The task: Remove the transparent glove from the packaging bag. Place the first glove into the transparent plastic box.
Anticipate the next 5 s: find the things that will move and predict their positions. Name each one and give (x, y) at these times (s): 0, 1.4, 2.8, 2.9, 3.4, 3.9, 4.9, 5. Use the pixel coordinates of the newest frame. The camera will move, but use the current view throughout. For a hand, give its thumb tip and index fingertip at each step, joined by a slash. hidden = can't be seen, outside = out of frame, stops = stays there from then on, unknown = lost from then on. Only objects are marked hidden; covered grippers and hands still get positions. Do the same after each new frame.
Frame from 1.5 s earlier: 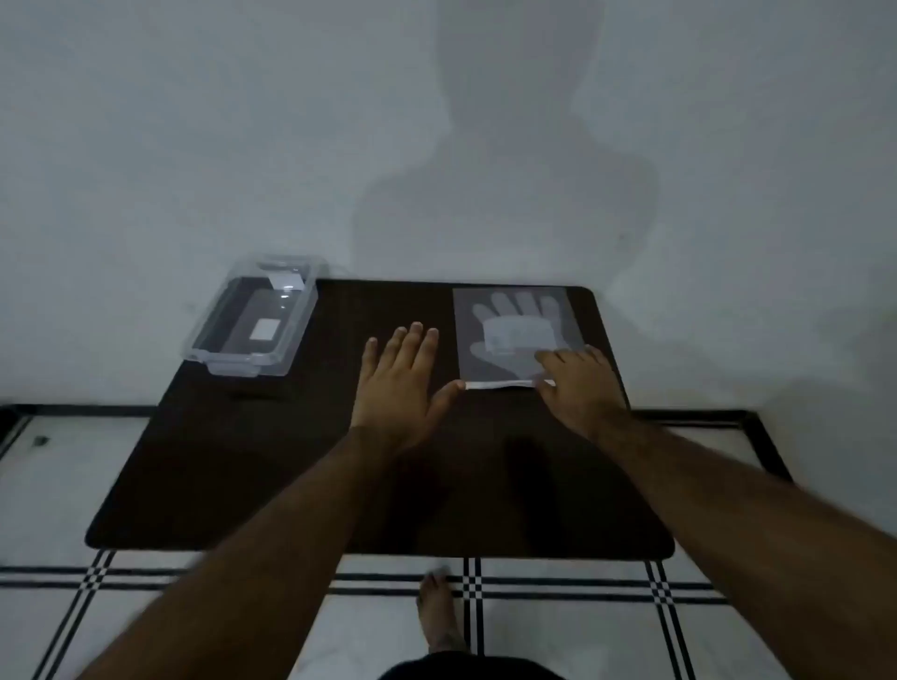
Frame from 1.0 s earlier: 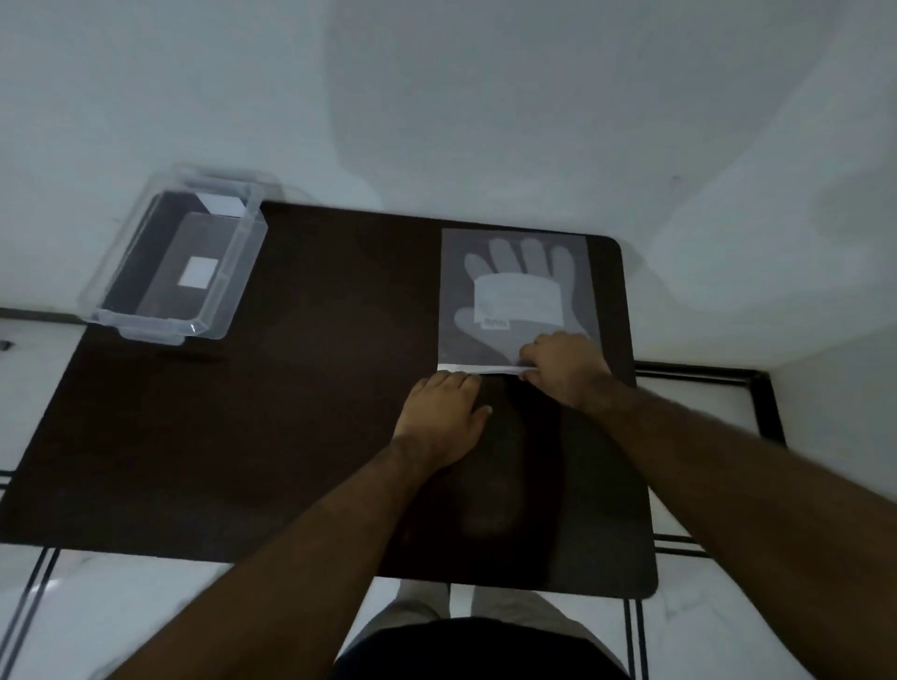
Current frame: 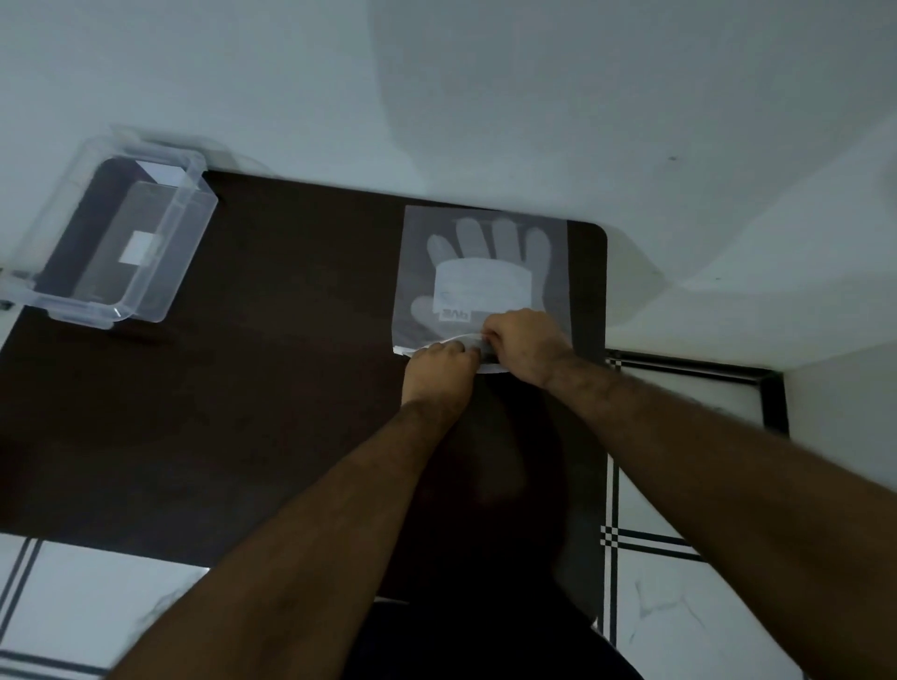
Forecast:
transparent plastic glove: (485, 294) (477, 294) (470, 452) (467, 464) (450, 495) (443, 497) (447, 486) (443, 486)
transparent plastic glove: (485, 294) (477, 294) (471, 450) (467, 462) (451, 491) (446, 491) (450, 482) (446, 482)
left hand: (467, 363)/(469, 360) (470, 350)/(472, 346) (420, 524)/(424, 518) (413, 539)/(418, 532) (393, 586)/(398, 570) (371, 592)/(373, 556) (372, 563)/(379, 556) (377, 565)/(380, 557)
right hand: (485, 338)/(490, 347) (485, 312)/(494, 329) (448, 354)/(459, 324) (447, 368)/(461, 342) (435, 407)/(446, 379) (436, 475)/(442, 444) (402, 553)/(400, 553) (402, 553)/(398, 559)

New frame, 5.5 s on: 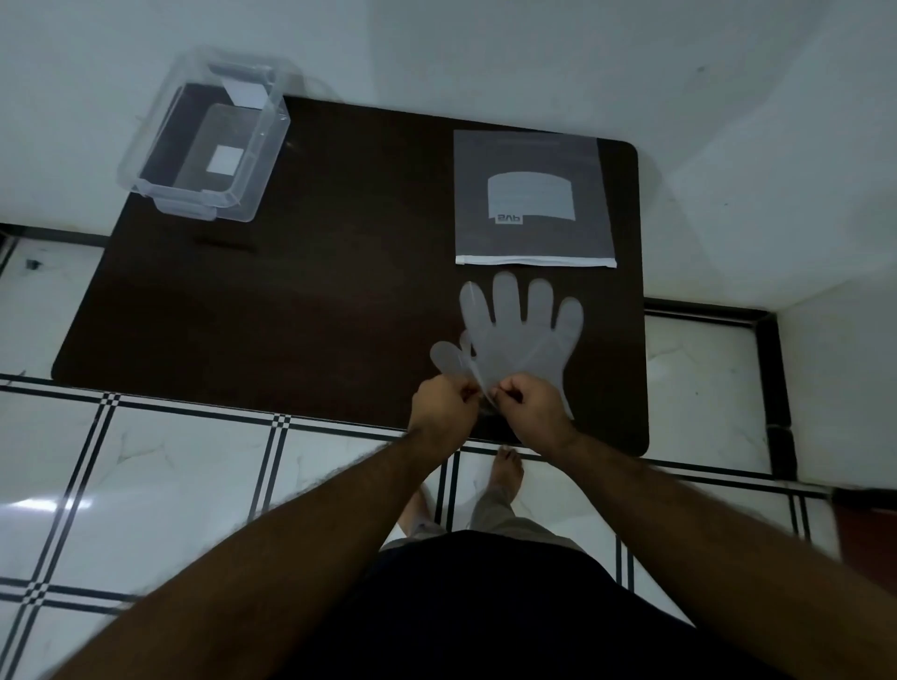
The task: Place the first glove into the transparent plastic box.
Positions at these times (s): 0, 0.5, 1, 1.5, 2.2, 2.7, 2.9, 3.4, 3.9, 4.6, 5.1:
transparent plastic glove: (521, 348) (525, 339) (534, 337) (571, 286) (472, 132) (280, 154) (230, 127) outside (212, 81) (238, 149) (236, 155)
left hand: (474, 395)/(478, 394) (494, 382)/(487, 386) (525, 393)/(523, 375) (552, 278)/(541, 275) (464, 96)/(460, 94) (187, 91)/(179, 88) (131, 77)/(120, 58) outside (146, 105)/(160, 95) (174, 171)/(198, 163) (176, 169)/(194, 172)
right hand: (494, 393)/(497, 402) (525, 364)/(526, 370) (574, 315)/(567, 317) (607, 217)/(601, 220) (525, 126)/(534, 105) (289, 83)/(288, 72) (226, 45)/(221, 38) outside (204, 119)/(217, 125) (221, 186)/(237, 187) (230, 188)/(232, 174)

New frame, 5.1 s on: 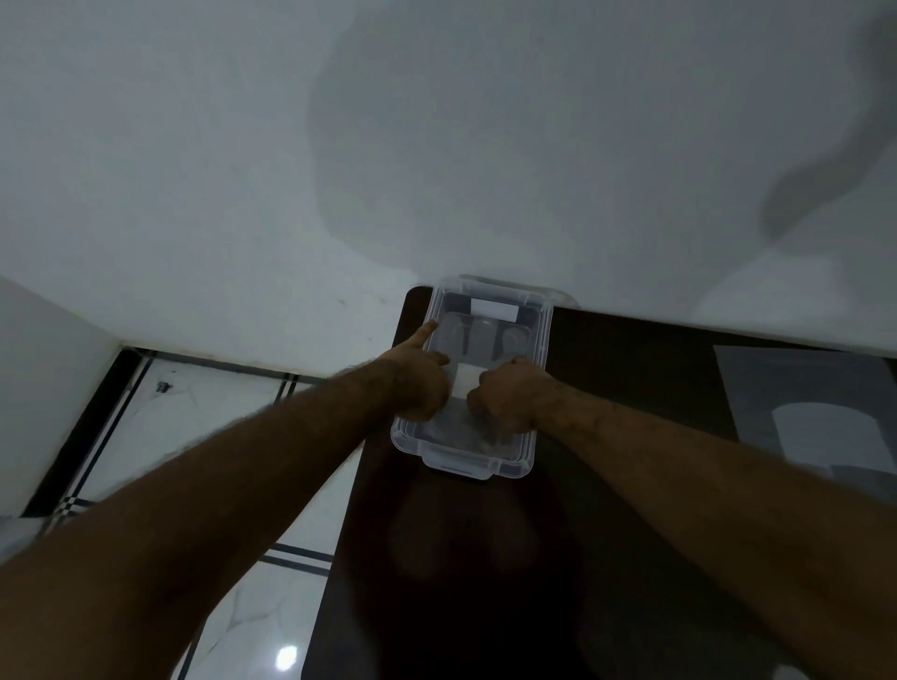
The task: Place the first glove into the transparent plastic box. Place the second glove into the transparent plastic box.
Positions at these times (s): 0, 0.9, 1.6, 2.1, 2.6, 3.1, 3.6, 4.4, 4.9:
transparent plastic glove: (855, 661) (855, 661) (887, 679) outside outside (690, 525) (494, 355) (497, 302) (484, 353)
left hand: (428, 405)/(435, 398) (449, 411)/(458, 401) outside outside outside (651, 523)/(655, 497) (458, 287)/(457, 288) (425, 339)/(433, 326) (439, 381)/(445, 372)
right hand: (491, 432)/(480, 404) (533, 383)/(525, 368) outside outside outside (768, 498)/(752, 490) (540, 281)/(536, 278) (519, 359)/(511, 347) (495, 397)/(499, 404)

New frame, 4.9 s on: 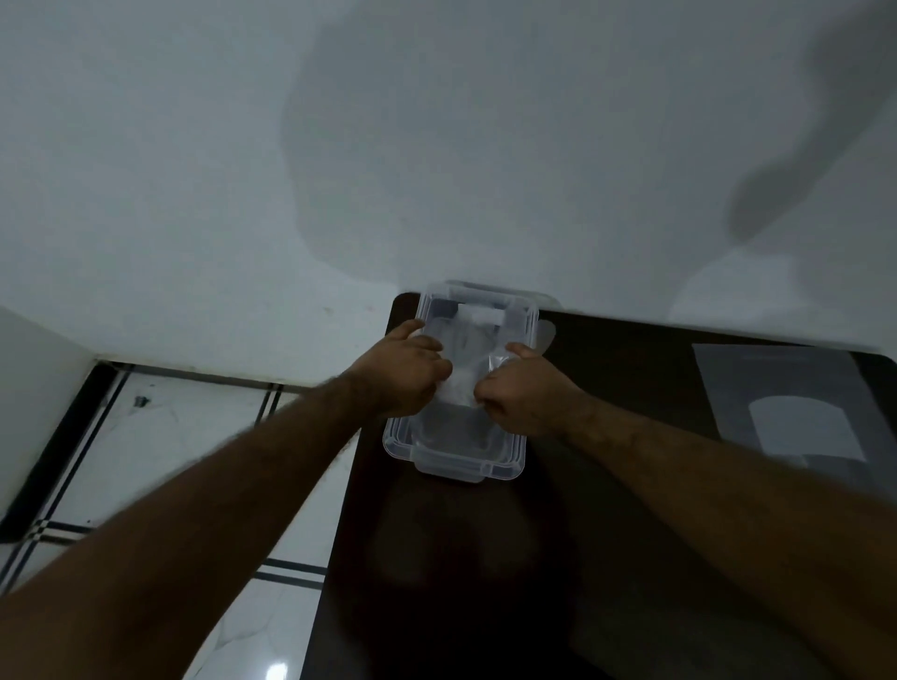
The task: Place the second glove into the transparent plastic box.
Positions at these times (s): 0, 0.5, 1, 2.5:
transparent plastic glove: (474, 358) (462, 373) stops
left hand: (431, 386)/(436, 377) (424, 415)/(426, 404) (431, 426)/(416, 424) (446, 423)/(439, 418)
right hand: (487, 401)/(491, 407) (485, 431)/(479, 410) (470, 425)/(475, 408) (482, 418)/(480, 402)

